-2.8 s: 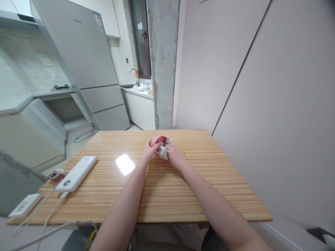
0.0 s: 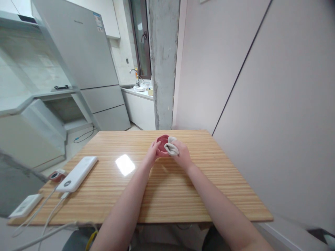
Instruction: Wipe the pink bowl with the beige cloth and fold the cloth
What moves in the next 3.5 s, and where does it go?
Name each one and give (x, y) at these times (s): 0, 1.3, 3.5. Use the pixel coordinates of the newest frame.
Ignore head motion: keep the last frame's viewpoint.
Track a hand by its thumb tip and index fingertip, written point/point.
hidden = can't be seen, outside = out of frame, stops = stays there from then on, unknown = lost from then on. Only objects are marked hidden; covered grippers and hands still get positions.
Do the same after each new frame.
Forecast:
left hand: (162, 141)/(163, 138) (158, 139)/(157, 136) (158, 138)/(159, 136)

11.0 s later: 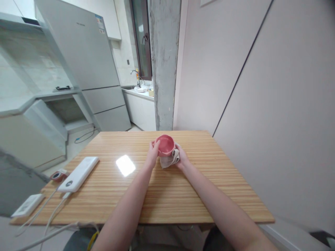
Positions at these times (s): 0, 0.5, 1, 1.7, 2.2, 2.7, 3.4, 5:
pink bowl: (165, 146) (168, 142) (170, 138) (206, 140) stops
beige cloth: (169, 160) (163, 163) (167, 164) (161, 158) (165, 159) (169, 155) (166, 152) (171, 154)
right hand: (172, 143)/(169, 143) (165, 147)/(164, 152) (169, 149)/(173, 145) (199, 141)/(205, 140) (172, 159)/(177, 158) (186, 143)/(187, 140) (185, 152)/(186, 142) (178, 155)/(177, 156)

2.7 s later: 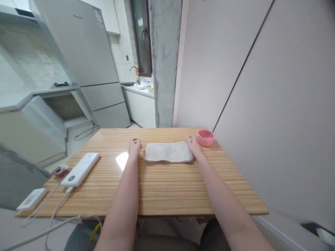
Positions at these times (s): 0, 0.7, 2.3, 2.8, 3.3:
beige cloth: (169, 152) (166, 148) (170, 150) (213, 162) (216, 163)
right hand: (185, 140)/(187, 137) (185, 149)/(185, 139) (177, 152)/(177, 152) (221, 161)/(221, 158) (162, 147)/(159, 145)

